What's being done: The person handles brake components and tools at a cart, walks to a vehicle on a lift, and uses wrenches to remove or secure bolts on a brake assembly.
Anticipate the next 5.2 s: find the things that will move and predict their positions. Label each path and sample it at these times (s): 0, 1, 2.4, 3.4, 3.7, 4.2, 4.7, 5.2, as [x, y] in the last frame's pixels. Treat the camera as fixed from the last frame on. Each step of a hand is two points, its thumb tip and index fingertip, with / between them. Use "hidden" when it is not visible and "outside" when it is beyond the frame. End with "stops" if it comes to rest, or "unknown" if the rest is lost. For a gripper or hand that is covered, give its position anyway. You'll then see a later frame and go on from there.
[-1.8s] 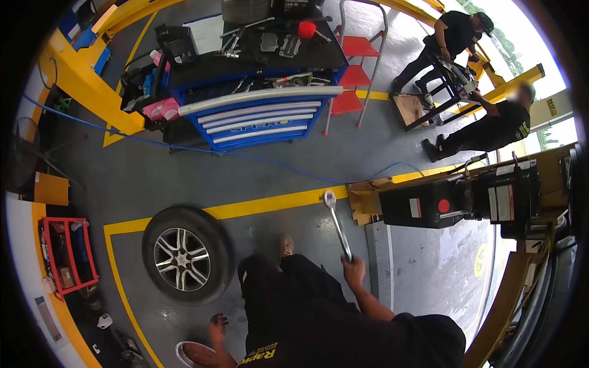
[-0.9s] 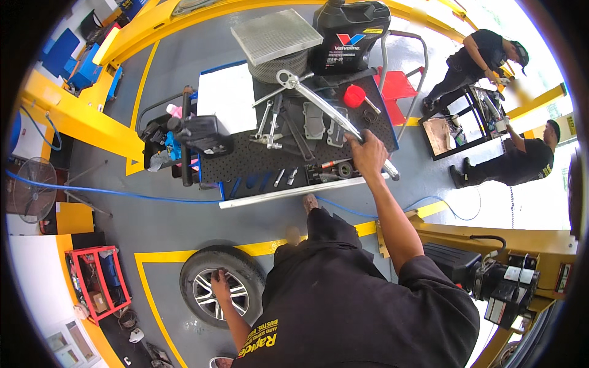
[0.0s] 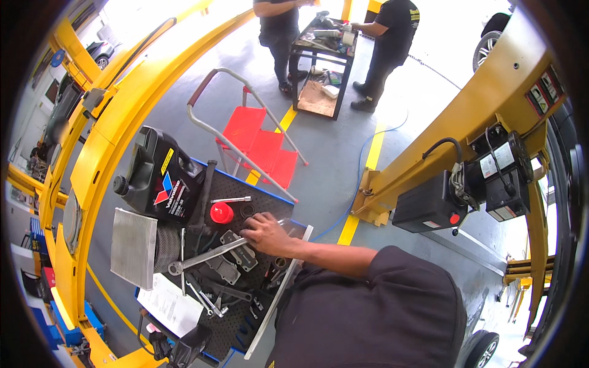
long chrome torque wrench: [230, 246] [248, 250] stops
left hand: [277, 333]/[277, 334] [282, 319]/[282, 321] [293, 224]/[296, 231] [316, 127]/[315, 134] [308, 119]/[307, 125] [320, 102]/[317, 106] [314, 100]/[311, 104] [319, 102]/[316, 105]
right hand: [250, 238]/[246, 231] [372, 195]/[373, 192] [381, 153]/[383, 154] [393, 116]/[393, 120] [398, 24]/[389, 29] outside/[388, 4] [392, 9]/[392, 16] [404, 15]/[403, 23]

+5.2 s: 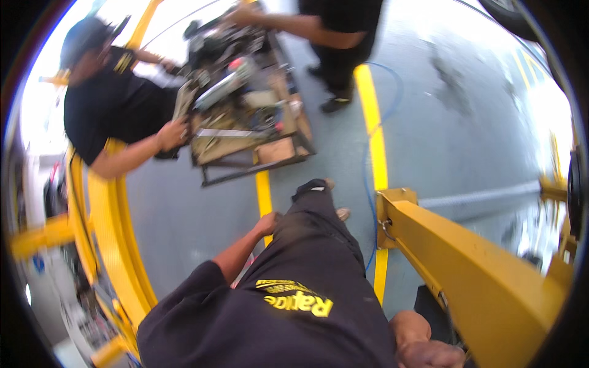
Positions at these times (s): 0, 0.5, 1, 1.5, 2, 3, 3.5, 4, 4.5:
left hand: [284, 221]/[280, 216] [322, 156]/[319, 157] [386, 188]/[383, 186] [390, 234]/[388, 228] [391, 329]/[390, 323] outside outside outside outside

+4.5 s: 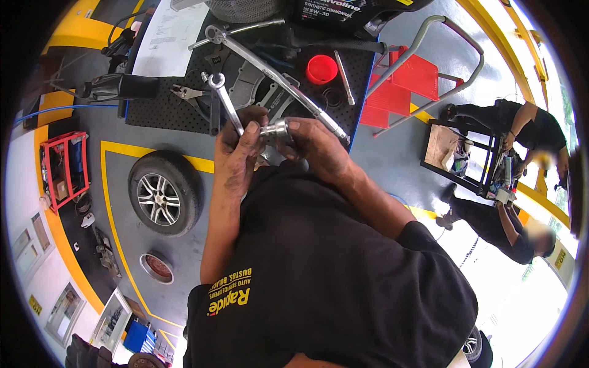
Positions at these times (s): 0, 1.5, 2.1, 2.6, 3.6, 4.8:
ratchet with socket and dark grip: [287, 138] [437, 190] [468, 206] [488, 159] [491, 186] [497, 196]
chrome combination wrench: [231, 112] [451, 151] [460, 190] [490, 154] [496, 184] [501, 192]
left hand: [252, 126]/[260, 111] [446, 169]/[441, 167] [456, 196]/[454, 198] [490, 156]/[486, 161] [496, 180]/[491, 181] [502, 190]/[497, 187]
right hand: [292, 123]/[275, 137] [433, 202]/[447, 193] [479, 219]/[483, 220] [517, 220]/[518, 220] [506, 187]/[506, 186] [532, 190]/[532, 190]

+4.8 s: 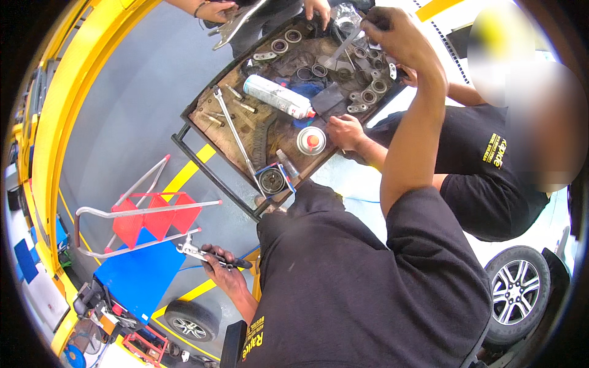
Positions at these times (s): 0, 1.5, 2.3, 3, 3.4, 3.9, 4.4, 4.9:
ratchet with socket and dark grip: [217, 259] [244, 288] [229, 269] [227, 260] [221, 254] [222, 250] [230, 254] [245, 255]
chrome combination wrench: [207, 255] [234, 287] [224, 265] [219, 253] [215, 248] [217, 242] [225, 244] [239, 249]
left hand: [204, 254]/[208, 246] [225, 284]/[237, 286] [217, 260]/[230, 266] [219, 243]/[226, 255] [219, 242]/[224, 254] [227, 238]/[229, 249] [232, 240]/[235, 252] [246, 244]/[250, 252]
right hand: [363, 28]/[370, 25] [311, 29]/[318, 36] [318, 38]/[319, 39] [402, 344]/[361, 331] [387, 118]/[368, 113] [352, 108]/[348, 102] [360, 109]/[353, 103] [370, 105]/[362, 101]

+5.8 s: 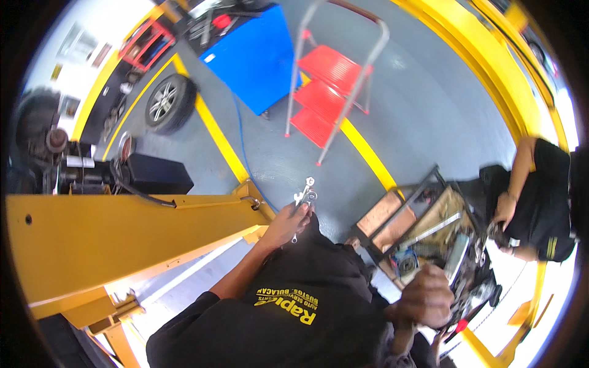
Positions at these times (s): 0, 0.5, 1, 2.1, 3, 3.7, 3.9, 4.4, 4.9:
ratchet with socket and dark grip: [300, 209] [195, 177] [185, 100] [134, 63] [149, 25] [135, 32] [127, 38] [106, 64] [91, 91]
chrome combination wrench: [303, 202] [192, 171] [186, 107] [110, 111] [127, 53] [134, 34] [128, 40] [106, 66] [91, 92]
left hand: [306, 205]/[306, 216] [193, 169]/[208, 173] [183, 108]/[193, 115] [107, 109]/[114, 110] [127, 51]/[129, 52] [133, 34]/[135, 36] [128, 38]/[129, 40] [106, 64]/[108, 64] [91, 88]/[92, 92]
right hand: [393, 303]/[398, 298] [210, 159]/[217, 154] [179, 94]/[186, 95] [130, 67]/[132, 69] [146, 28]/[147, 28] [131, 31]/[132, 33] [123, 38]/[124, 40] [104, 64]/[104, 67] [94, 78]/[95, 80]

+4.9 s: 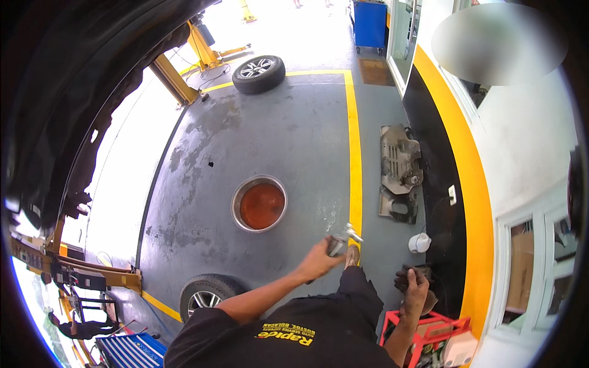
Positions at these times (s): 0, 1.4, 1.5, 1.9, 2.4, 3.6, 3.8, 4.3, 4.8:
ratchet with socket and dark grip: [337, 245] [268, 52] [263, 52] [247, 43] [233, 34] [193, 58] [189, 59] stops
chrome combination wrench: [338, 240] [264, 51] [260, 51] [243, 43] [229, 35] [191, 60] [186, 61] stops
left hand: [347, 253]/[335, 243] [268, 49]/[267, 53] [263, 50]/[262, 53] [244, 41]/[245, 44] [229, 34]/[231, 36] [190, 61]/[193, 59] [185, 62]/[187, 60] stops
right hand: [411, 270]/[405, 267] [316, 29]/[317, 31] [305, 23]/[306, 25] [284, 28]/[285, 30] [260, 23]/[261, 25] [171, 40]/[169, 41] [160, 45]/[159, 46] [146, 45]/[145, 45] [142, 43]/[141, 42]

